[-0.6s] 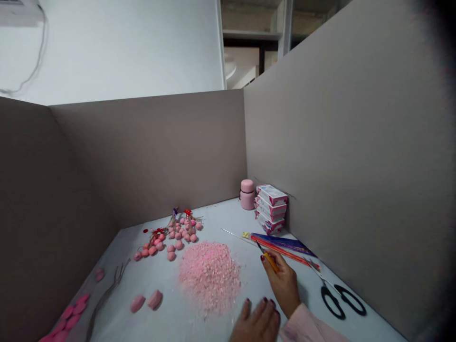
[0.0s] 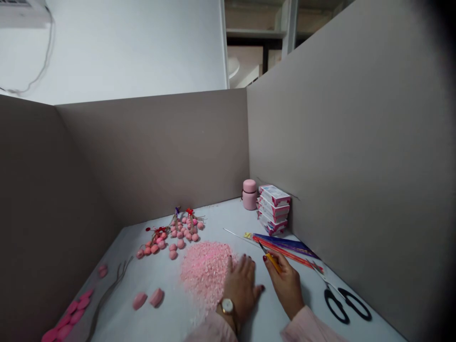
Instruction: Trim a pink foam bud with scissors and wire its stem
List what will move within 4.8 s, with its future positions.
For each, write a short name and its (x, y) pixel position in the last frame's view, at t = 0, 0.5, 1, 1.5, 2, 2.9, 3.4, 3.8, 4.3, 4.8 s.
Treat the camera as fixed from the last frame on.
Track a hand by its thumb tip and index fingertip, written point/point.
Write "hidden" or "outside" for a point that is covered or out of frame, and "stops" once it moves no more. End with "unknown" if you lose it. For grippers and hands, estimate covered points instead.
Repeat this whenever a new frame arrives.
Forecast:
yellow utility knife: (271, 260) (268, 263) (263, 253) (263, 264) (264, 262) (252, 269) (254, 262) (261, 258) stops
left hand: (261, 283)/(256, 262) (243, 332)/(248, 312) (213, 322)/(220, 307) (181, 309)/(193, 312) (184, 296)/(186, 273) (192, 299)/(197, 284) (168, 265)/(168, 253) (185, 243)/(183, 237) (165, 237)/(177, 245) (179, 246)/(178, 241)
right hand: (266, 257)/(266, 255) (262, 259)/(262, 256) (264, 263)/(263, 261) (259, 263)/(259, 264) (259, 262)/(262, 263) (247, 262)/(249, 269) (243, 254)/(244, 265) (249, 250)/(248, 260) stops

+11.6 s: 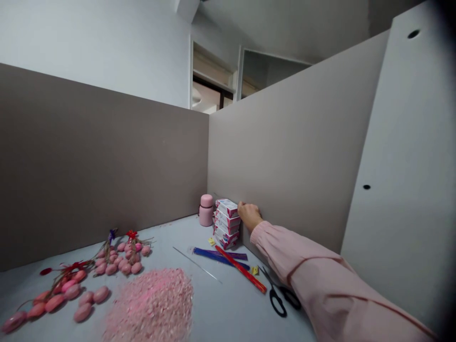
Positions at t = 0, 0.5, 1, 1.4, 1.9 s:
thin bent floral wire: (242, 204) (243, 199) outside hidden hidden
right hand: (237, 215)/(238, 209) (235, 214)/(236, 206) outside (224, 283)/(227, 291) (236, 270)/(237, 274)

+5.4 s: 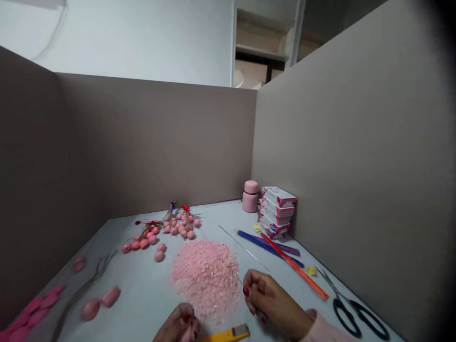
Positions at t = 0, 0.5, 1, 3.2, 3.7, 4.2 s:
thin bent floral wire: hidden (175, 312) (199, 287) hidden hidden (203, 288)

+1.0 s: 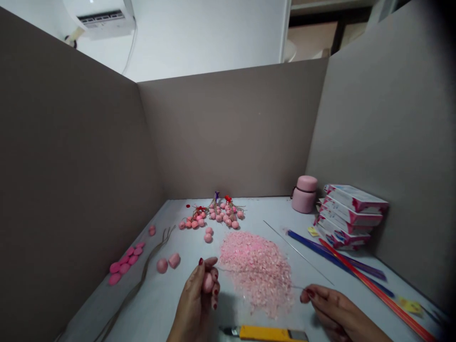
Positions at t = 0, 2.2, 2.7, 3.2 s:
left hand: (206, 260)/(218, 262) (234, 305)/(246, 302) unknown
right hand: (305, 292)/(302, 303) (308, 283)/(298, 286) unknown

